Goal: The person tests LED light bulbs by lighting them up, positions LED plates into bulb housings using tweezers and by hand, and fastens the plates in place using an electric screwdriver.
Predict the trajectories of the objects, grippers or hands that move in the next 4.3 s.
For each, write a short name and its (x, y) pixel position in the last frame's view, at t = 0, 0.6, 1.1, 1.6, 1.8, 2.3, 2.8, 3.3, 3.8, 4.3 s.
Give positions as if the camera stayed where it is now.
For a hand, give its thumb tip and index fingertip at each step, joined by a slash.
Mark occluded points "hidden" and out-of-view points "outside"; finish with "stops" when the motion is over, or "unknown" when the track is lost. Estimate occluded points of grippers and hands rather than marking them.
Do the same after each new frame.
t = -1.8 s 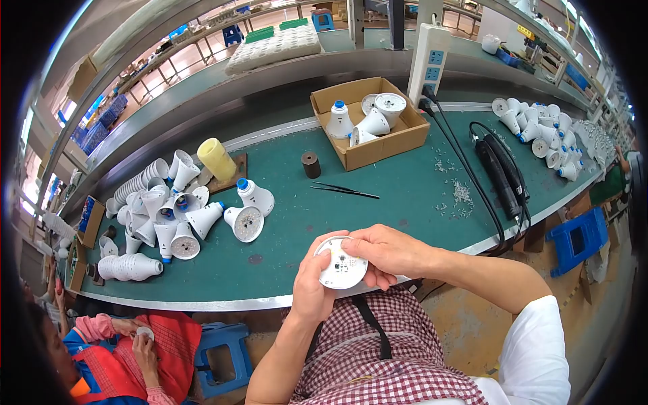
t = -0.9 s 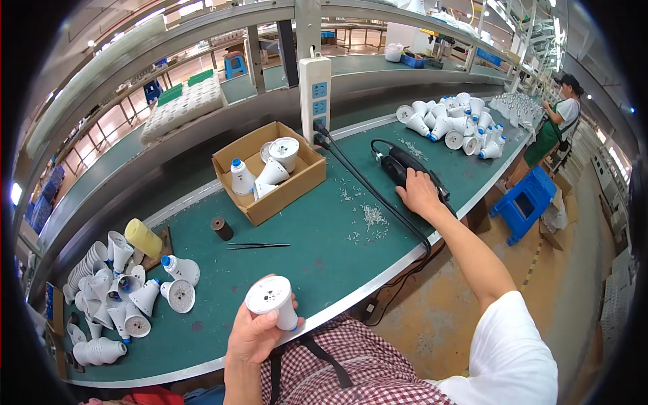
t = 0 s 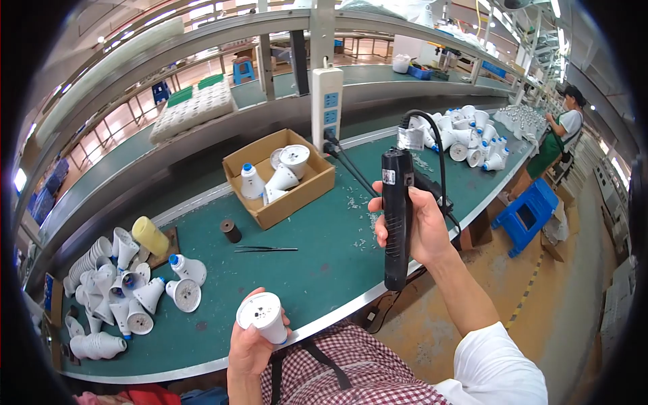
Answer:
white LED bulb housing with blue base: (263, 317) (278, 321) (287, 329) (292, 331) (295, 331) (299, 331) (307, 334) (308, 337) (305, 337) (280, 311)
black electric screwdriver: (397, 218) (345, 243) (305, 255) (292, 252) (296, 255) (296, 256) (279, 242) (259, 278) (289, 259) (302, 283)
left hand: (257, 327)/(263, 290) (302, 338)/(270, 295) (310, 348)/(279, 302) (314, 350)/(284, 304) (316, 352)/(287, 304) (320, 352)/(294, 304) (324, 354)/(306, 309) (323, 360)/(312, 314) (319, 360)/(305, 308) (296, 331)/(272, 280)
right hand: (414, 184)/(380, 187) (355, 228)/(357, 170) (303, 247)/(307, 187) (296, 246)/(300, 190) (297, 247)/(299, 189) (291, 251)/(293, 192) (350, 175)/(262, 185) (254, 258)/(251, 217) (282, 220)/(265, 183) (288, 292)/(295, 265)

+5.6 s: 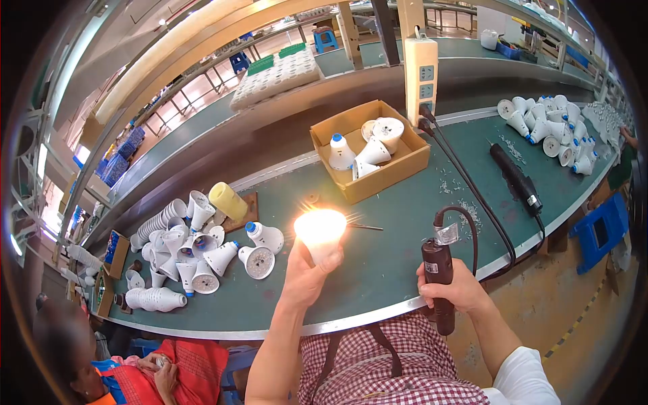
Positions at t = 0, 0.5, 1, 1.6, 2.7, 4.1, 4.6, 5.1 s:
white LED bulb housing with blue base: (320, 235) (319, 234) (326, 215) (394, 222) (354, 138) stops
black electric screwdriver: (438, 283) (439, 283) (443, 282) (457, 232) (462, 248) (384, 279) (386, 281) (419, 258)
white LED bulb housing with blue base: (265, 237) (265, 237) (265, 237) (265, 237) hidden (349, 286) (351, 293) (361, 292)
left hand: (342, 258)/(331, 227) (340, 255)/(334, 232) (347, 237)/(329, 199) (399, 243)/(402, 195) (293, 221)/(280, 193) (329, 290)/(344, 260) (338, 285)/(348, 270) (381, 327)/(355, 262)
right hand: (421, 290)/(421, 277) (422, 292)/(421, 278) (427, 296)/(423, 276) (440, 237)/(437, 207) (458, 229)/(454, 214) (355, 293)/(364, 256) (358, 299)/(364, 258) (392, 264)/(399, 230)

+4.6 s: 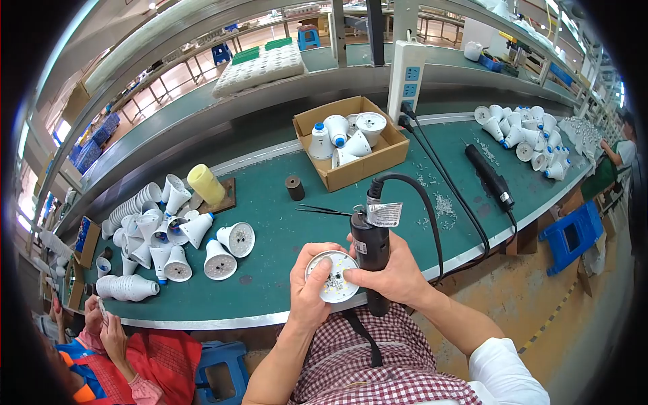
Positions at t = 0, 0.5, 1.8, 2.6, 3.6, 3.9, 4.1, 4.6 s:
black electric screwdriver: (373, 258) (406, 234) (453, 132) (460, 187) (465, 193) (466, 195) (466, 196) (468, 201)
white LED bulb housing with blue base: (332, 276) (343, 275) (341, 275) (321, 230) (329, 246) (331, 248) (332, 250) (338, 253)
left hand: (326, 262)/(334, 249) (369, 305)/(340, 242) (360, 293)/(339, 241) (363, 242)/(345, 226) (362, 256)/(340, 225) (360, 259)/(339, 222) (357, 258)/(338, 224) (364, 262)/(341, 223)
right hand: (346, 276)/(350, 236) (381, 239)/(385, 208) (439, 121)/(452, 111) (476, 157)/(480, 147) (470, 172)/(474, 149) (472, 175)/(476, 151) (470, 177)/(474, 152) (466, 186)/(474, 159)

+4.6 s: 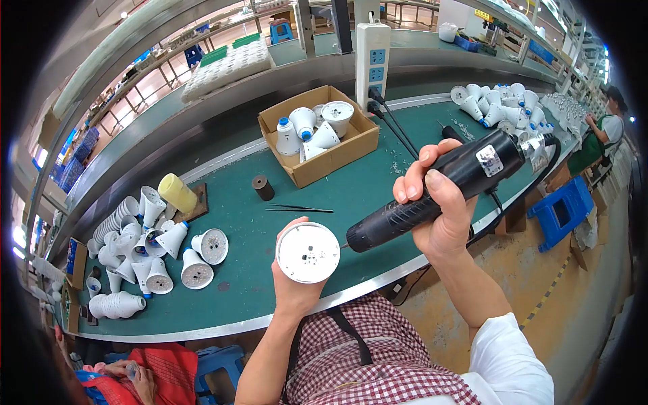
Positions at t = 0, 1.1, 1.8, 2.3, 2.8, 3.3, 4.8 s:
black electric screwdriver: (437, 191) (451, 170) (432, 134) (393, 182) (401, 190) (403, 195) (419, 206)
white LED bulb housing with blue base: (308, 253) (330, 273) (340, 279) (267, 265) (285, 258) (290, 256) (304, 260)
left hand: (335, 261)/(305, 223) (349, 284)/(334, 251) (360, 297)/(349, 265) (302, 281)/(288, 259) (321, 274)/(306, 257) (326, 271)/(312, 259) (330, 273)/(296, 233)
right hand: (433, 175)/(442, 143) (433, 163)/(439, 102) (364, 178)/(358, 98) (364, 182)/(371, 152) (377, 186)/(383, 158) (386, 183)/(395, 156) (401, 200)/(410, 161)

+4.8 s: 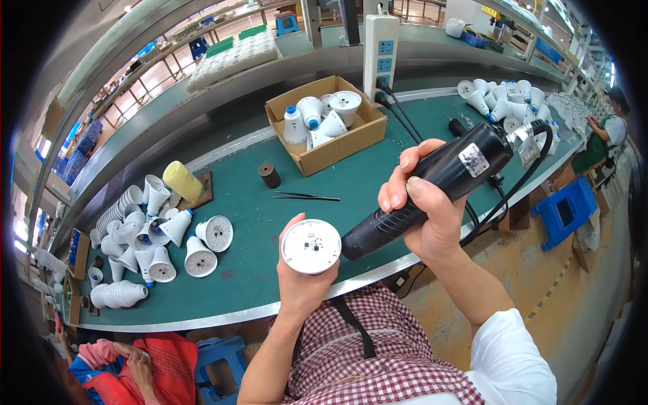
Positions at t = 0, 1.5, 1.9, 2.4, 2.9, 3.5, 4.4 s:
black electric screwdriver: (429, 190) (459, 187) (458, 184) (462, 181) (465, 153) (362, 227) (366, 233)
white LED bulb housing with blue base: (311, 247) (320, 261) (327, 265) (331, 271) (300, 248) (317, 260) (311, 260)
left hand: (337, 260)/(303, 220) (333, 266)/(316, 239) (335, 264)/(321, 241) (338, 266)/(327, 246) (336, 268)/(303, 223) (293, 238)/(309, 218) (334, 260)/(271, 230)
right hand: (412, 183)/(421, 145) (459, 177)/(467, 134) (443, 181)/(449, 135) (425, 189)/(432, 140) (467, 113)/(462, 99) (331, 233)/(338, 205) (342, 252)/(339, 216)

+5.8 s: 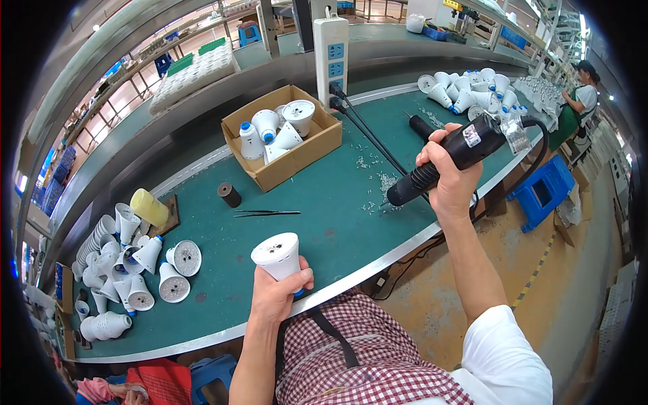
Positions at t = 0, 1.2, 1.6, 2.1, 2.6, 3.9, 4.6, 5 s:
black electric screwdriver: (446, 160) (428, 194) (432, 196) (446, 192) (441, 207) (415, 185) (375, 220) (339, 238)
white LED bulb housing with blue base: (279, 258) (299, 252) (304, 257) (310, 271) (312, 269) (335, 296) (291, 266) (296, 262)
left hand: (310, 275)/(297, 249) (327, 264)/(297, 233) (332, 268)/(296, 232) (327, 275)/(301, 245) (330, 279)/(298, 243) (347, 314)/(337, 265) (321, 284)/(283, 238) (292, 264)/(289, 227)
right hand: (430, 145)/(446, 126) (425, 175)/(436, 136) (426, 182)/(439, 139) (449, 178)/(465, 122) (453, 197)/(457, 131) (330, 244)/(326, 166) (348, 212)/(351, 193) (313, 244)/(317, 219)

